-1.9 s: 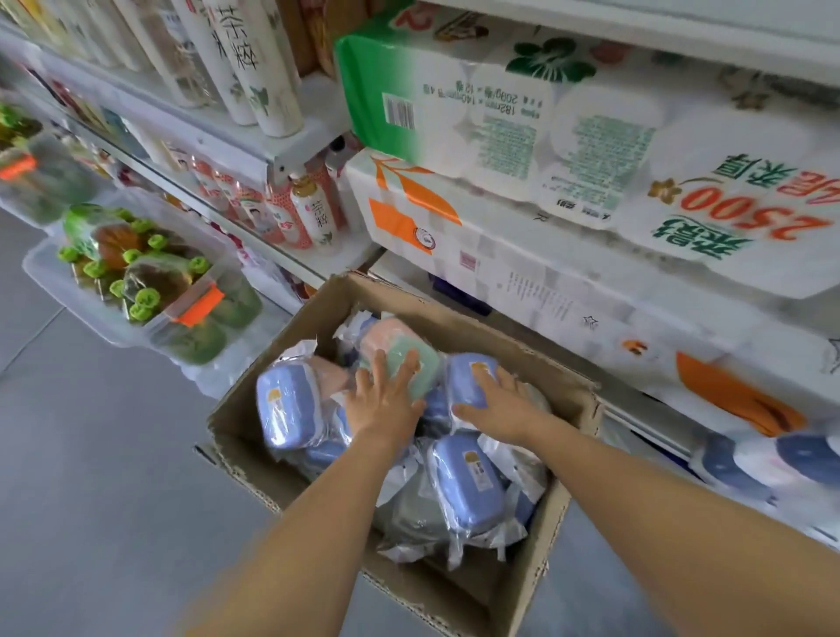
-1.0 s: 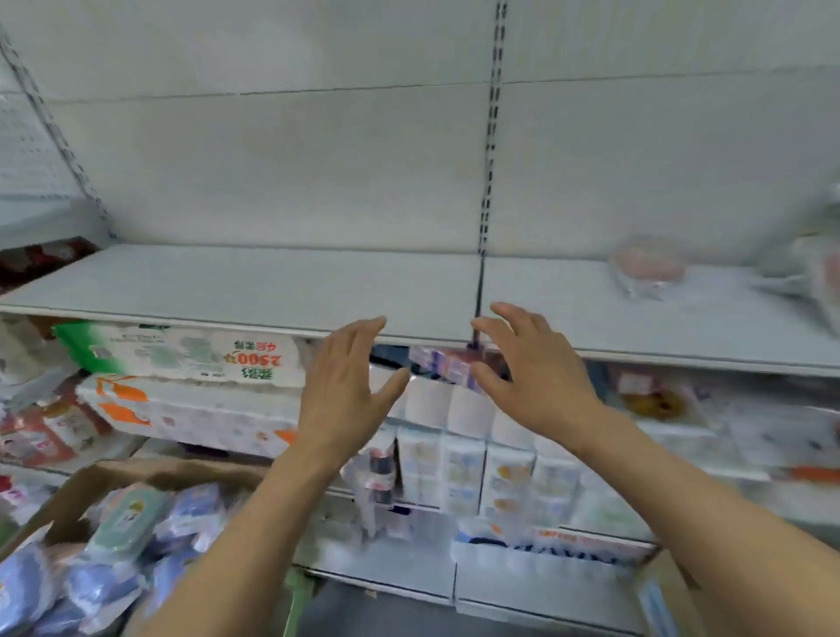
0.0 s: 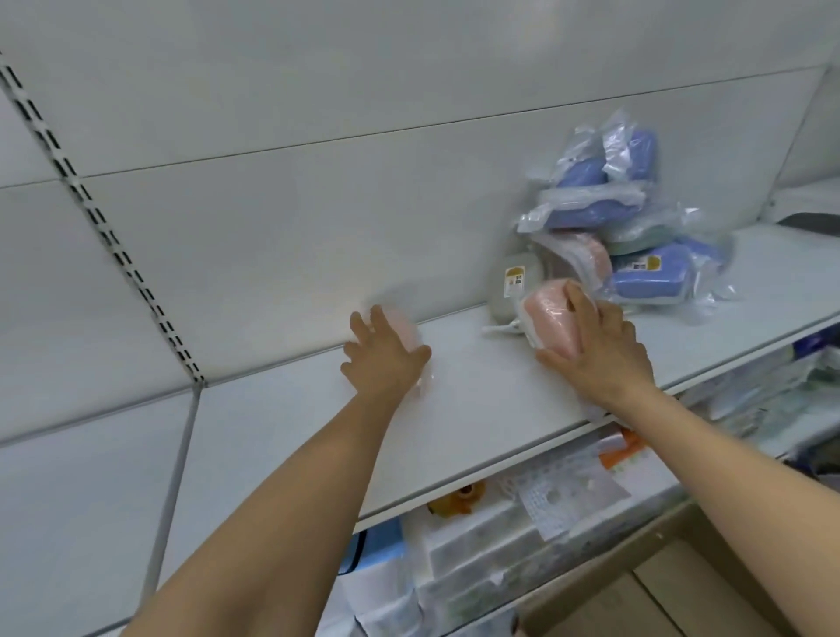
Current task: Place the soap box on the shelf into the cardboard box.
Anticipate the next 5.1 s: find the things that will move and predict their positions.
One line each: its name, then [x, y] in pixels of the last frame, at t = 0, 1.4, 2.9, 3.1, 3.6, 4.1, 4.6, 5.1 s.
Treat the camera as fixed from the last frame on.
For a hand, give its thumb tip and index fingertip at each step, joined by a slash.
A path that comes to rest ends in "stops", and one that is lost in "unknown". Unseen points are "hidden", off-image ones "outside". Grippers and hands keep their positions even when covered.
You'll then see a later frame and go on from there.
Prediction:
pink soap box: [399, 336] outside outside stops
pink soap box: [554, 319] outside hidden hidden hidden hidden hidden hidden
grey soap box: [516, 285] [516, 285] [516, 285] [516, 285] [516, 285] [526, 277] [482, 283] [350, 419]
blue soap box: [591, 208] [591, 208] [591, 208] [591, 208] [591, 208] [578, 216] [575, 210] [500, 330]
left hand: [428, 349]/[372, 307] outside outside outside [507, 362]/[462, 280] [551, 286]/[494, 243] [501, 296]/[448, 250] [396, 413]/[288, 324]
right hand: [537, 351]/[573, 286] outside outside outside/[220, 540] [580, 331]/[599, 273] [582, 235]/[587, 170] [577, 217]/[593, 184] [491, 367]/[511, 303]

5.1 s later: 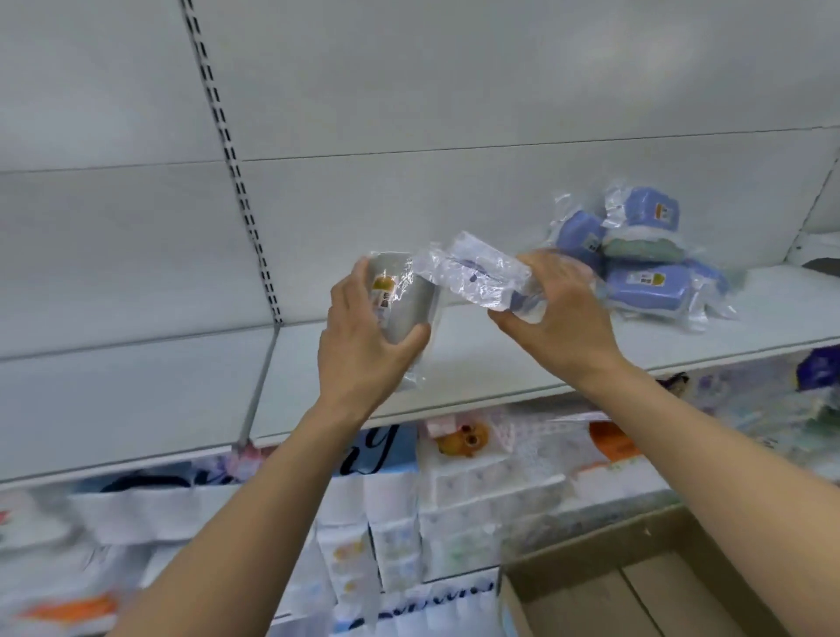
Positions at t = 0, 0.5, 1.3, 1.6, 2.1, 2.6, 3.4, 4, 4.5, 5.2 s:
grey soap box: [400, 302] outside outside outside outside stops
blue soap box: [505, 286] [131, 464] outside outside hidden hidden hidden hidden hidden hidden
blue soap box: [646, 210] [646, 210] [646, 210] [646, 210] [646, 210] [646, 210] [646, 210] [646, 210] [651, 218] [733, 187]
green soap box: [724, 277] [724, 277] [724, 277] [724, 277] [724, 277] [724, 277] [724, 277] [724, 277] [716, 273] [784, 213]
left hand: [426, 322]/[368, 255] [38, 563]/outside outside outside outside outside outside [793, 244]/[757, 208] [681, 209]/[627, 176] [760, 195]/[728, 190]
right hand: [493, 303]/[513, 264] [130, 491]/[176, 412] outside outside outside outside outside outside/[831, 243] [734, 293]/[688, 258] [784, 234]/[777, 207]

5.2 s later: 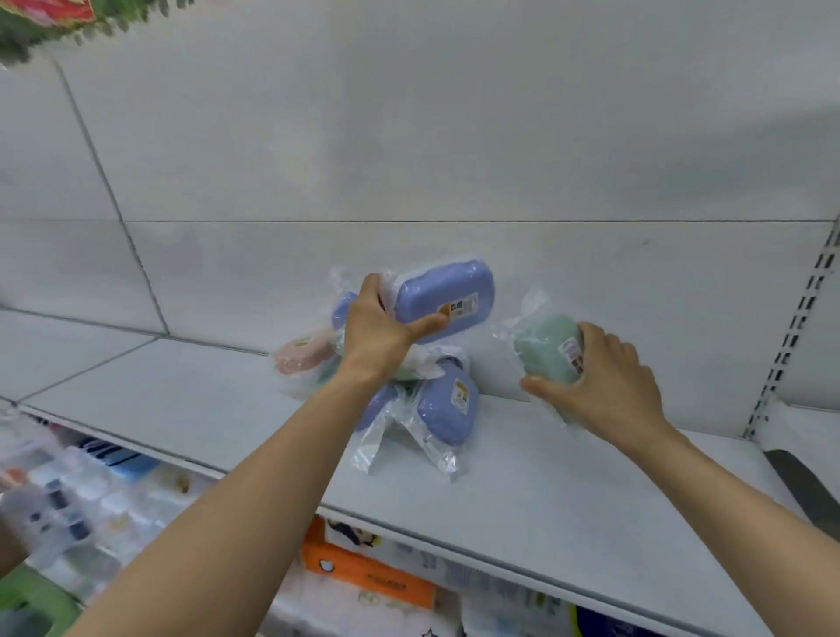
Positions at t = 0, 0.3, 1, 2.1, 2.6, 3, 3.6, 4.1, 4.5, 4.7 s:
blue soap box: [444, 297] [225, 344] outside outside outside outside outside hidden hidden hidden
green soap box: [549, 348] [346, 347] outside outside outside outside outside outside hidden hidden
left hand: [445, 315]/[396, 300] [220, 379]/[161, 349] outside outside outside outside outside outside outside outside
right hand: [524, 380]/[576, 337] [319, 391]/[388, 328] outside outside outside outside outside outside outside outside

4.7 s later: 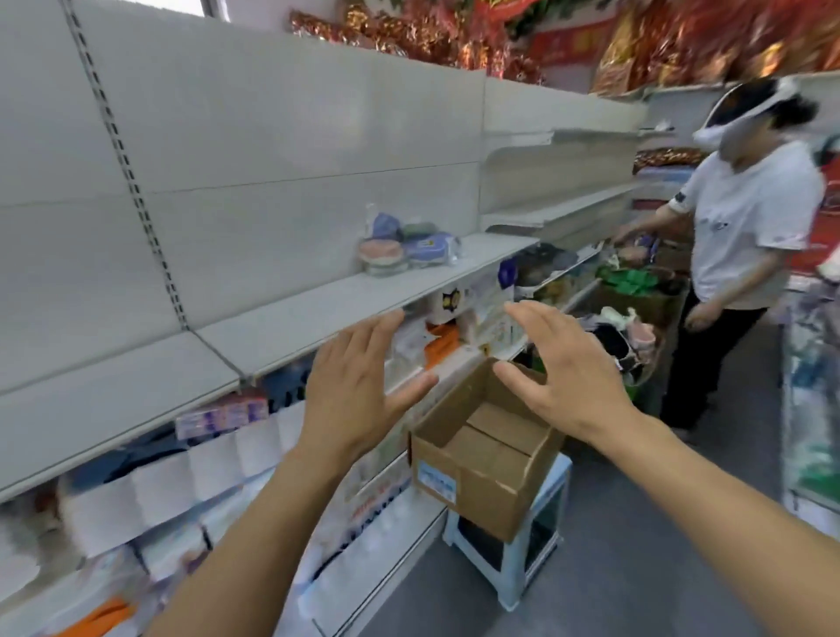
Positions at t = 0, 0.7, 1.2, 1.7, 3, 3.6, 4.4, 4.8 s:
green soap box: [419, 229] [419, 229] [419, 229] [419, 229] [457, 205] [542, 284] [390, 601] outside
blue soap box: hidden [448, 242] [448, 242] [448, 242] [457, 213] [512, 269] [347, 477] [119, 605]
left hand: [433, 373]/[399, 317] [521, 269]/[497, 246] [511, 236]/[484, 225] [479, 231]/[459, 217] [455, 219]/[445, 196] [545, 302]/[528, 282] [412, 597]/outside outside
right hand: [497, 361]/[507, 303] [548, 269]/[546, 246] [531, 237]/[525, 219] [504, 221]/[494, 215] [464, 216]/[454, 204] [533, 276]/[504, 253] [389, 488]/[332, 454] [146, 626]/[99, 576]

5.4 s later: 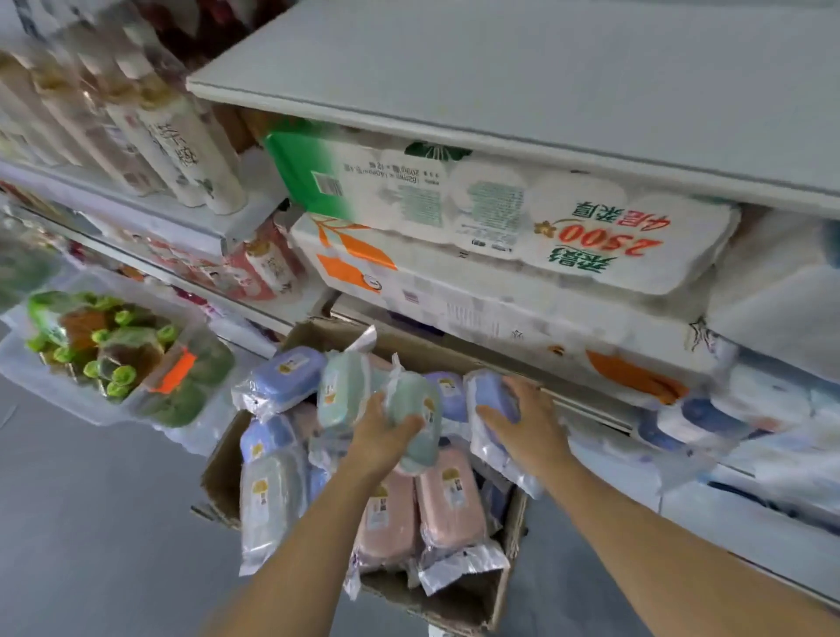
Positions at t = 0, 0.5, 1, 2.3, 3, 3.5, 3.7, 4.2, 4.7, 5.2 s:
green soap box: [413, 418] [402, 409] [393, 401] stops
pink soap box: hidden hidden hidden hidden hidden hidden hidden hidden [435, 562] [350, 462]
blue soap box: hidden hidden hidden hidden hidden hidden hidden hidden [552, 505] [431, 457]
left hand: [416, 418]/[391, 398] [398, 405]/[372, 377] [764, 498]/[672, 391] unknown
right hand: [474, 409]/[496, 383] [465, 409]/[492, 379] outside unknown

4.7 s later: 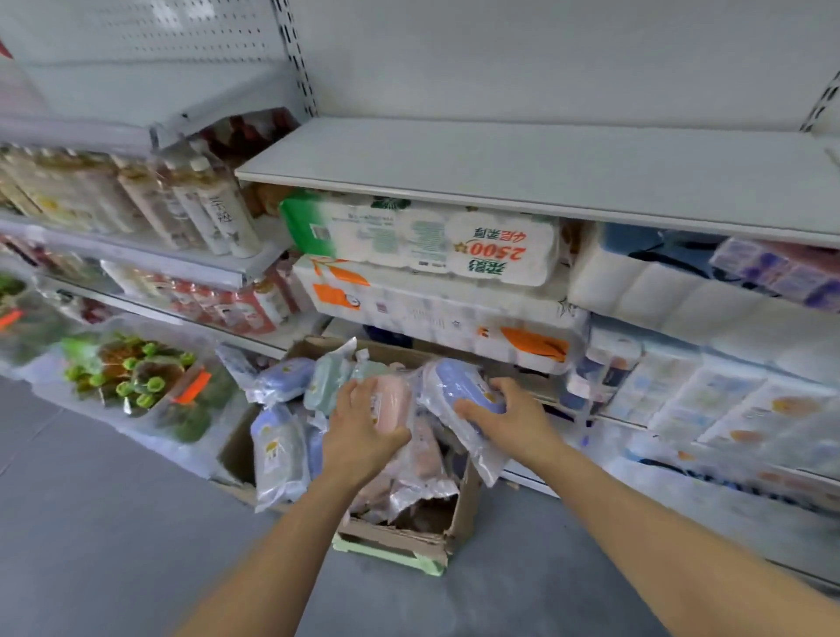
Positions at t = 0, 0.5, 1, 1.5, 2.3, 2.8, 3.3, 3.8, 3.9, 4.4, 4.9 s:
pink soap box: [390, 405] [333, 400] [392, 425] [697, 558] stops
blue soap box: [463, 391] [398, 413] stops
blue soap box: outside outside outside outside outside outside outside outside outside outside [480, 301]
green soap box: outside outside outside outside outside outside outside outside outside outside [694, 275]
left hand: [407, 430]/[375, 378] [364, 423]/[346, 389] [383, 405]/[360, 365] [801, 329]/[737, 256] outside outside outside outside outside outside [500, 303]/[433, 279]
right hand: [456, 403]/[486, 393] [383, 430]/[412, 399] [419, 417]/[424, 374] outside outside outside outside outside outside outside [689, 302]/[714, 240]

